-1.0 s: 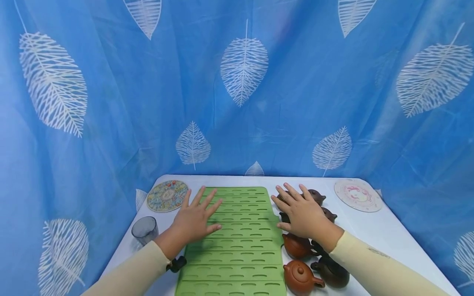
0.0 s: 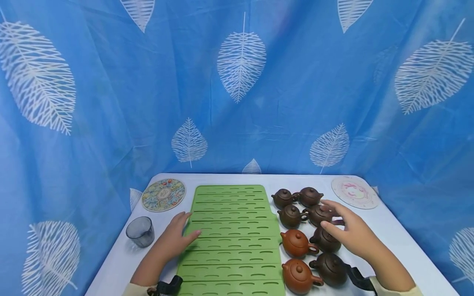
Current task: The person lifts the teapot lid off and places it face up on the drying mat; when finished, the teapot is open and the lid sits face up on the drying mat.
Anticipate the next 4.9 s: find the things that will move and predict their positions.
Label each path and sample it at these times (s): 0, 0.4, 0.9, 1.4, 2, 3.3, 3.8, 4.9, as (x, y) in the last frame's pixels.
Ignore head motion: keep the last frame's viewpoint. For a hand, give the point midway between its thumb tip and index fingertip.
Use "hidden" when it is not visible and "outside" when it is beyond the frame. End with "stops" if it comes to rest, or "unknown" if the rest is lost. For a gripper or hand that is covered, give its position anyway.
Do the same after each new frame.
dark brown teapot lid: (333, 265) (333, 265) (333, 265) (333, 265) (334, 264) (320, 240) (308, 239) (237, 247)
left hand: (197, 222) (195, 229) (197, 241) (198, 246) stops
right hand: (321, 212) (332, 232) (334, 259) (333, 267) (335, 266) (325, 246) (310, 241) (239, 247)

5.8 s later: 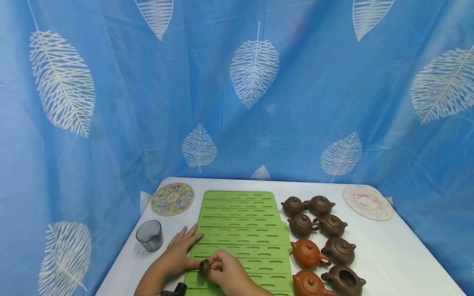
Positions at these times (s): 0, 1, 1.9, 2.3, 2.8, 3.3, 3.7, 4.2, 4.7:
dark brown teapot lid: (204, 267) (202, 276) (207, 278) stops
right hand: (208, 270) (205, 280) (216, 283) (219, 269) (266, 253) (300, 261) (309, 275) (310, 284) (310, 285)

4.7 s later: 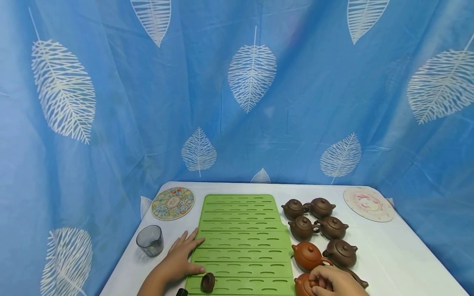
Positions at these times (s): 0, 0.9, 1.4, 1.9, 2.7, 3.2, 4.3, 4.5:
red clay teapot lid: (311, 285) (313, 266) (305, 266) (282, 266) (254, 281) (252, 284) stops
right hand: (312, 288) (314, 271) (303, 267) (281, 267) (255, 284) (256, 287) (263, 290) (263, 291)

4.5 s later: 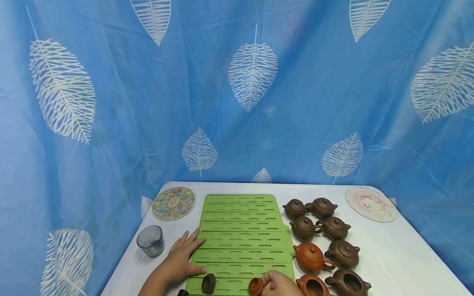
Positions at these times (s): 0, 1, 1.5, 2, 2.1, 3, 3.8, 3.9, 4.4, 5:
red clay teapot lid: (311, 252) (311, 252) (311, 252) (311, 252) (311, 251) (305, 245) (294, 239) (294, 239) (285, 240) (258, 238)
right hand: (264, 292) (286, 253) (304, 243) (310, 251) (310, 252) (311, 246) (299, 245) (298, 244) (285, 242) (258, 239)

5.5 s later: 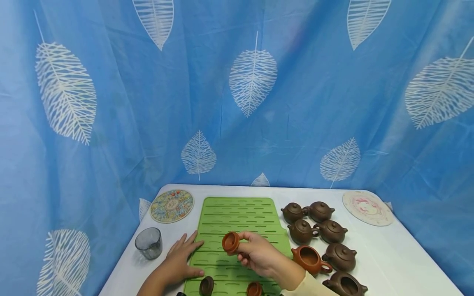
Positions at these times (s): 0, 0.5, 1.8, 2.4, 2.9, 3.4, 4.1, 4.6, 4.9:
red clay teapot lid: (231, 243) (216, 252) (211, 267) stops
right hand: (231, 244) (217, 253) (215, 271) (237, 249) (284, 236) (318, 237) (341, 250) (344, 253) (344, 254)

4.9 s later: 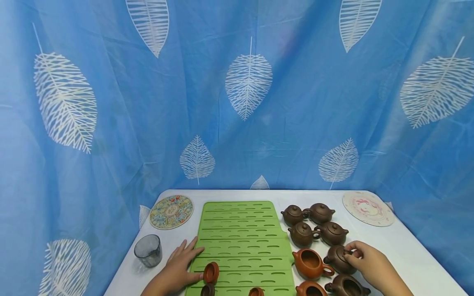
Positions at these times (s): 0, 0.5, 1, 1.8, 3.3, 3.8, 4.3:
dark brown teapot lid: (343, 253) (347, 245) (348, 243) (312, 230) (251, 259) (255, 266) (259, 271)
right hand: (345, 255) (351, 248) (347, 245) (311, 231) (258, 266) (261, 272) (266, 273)

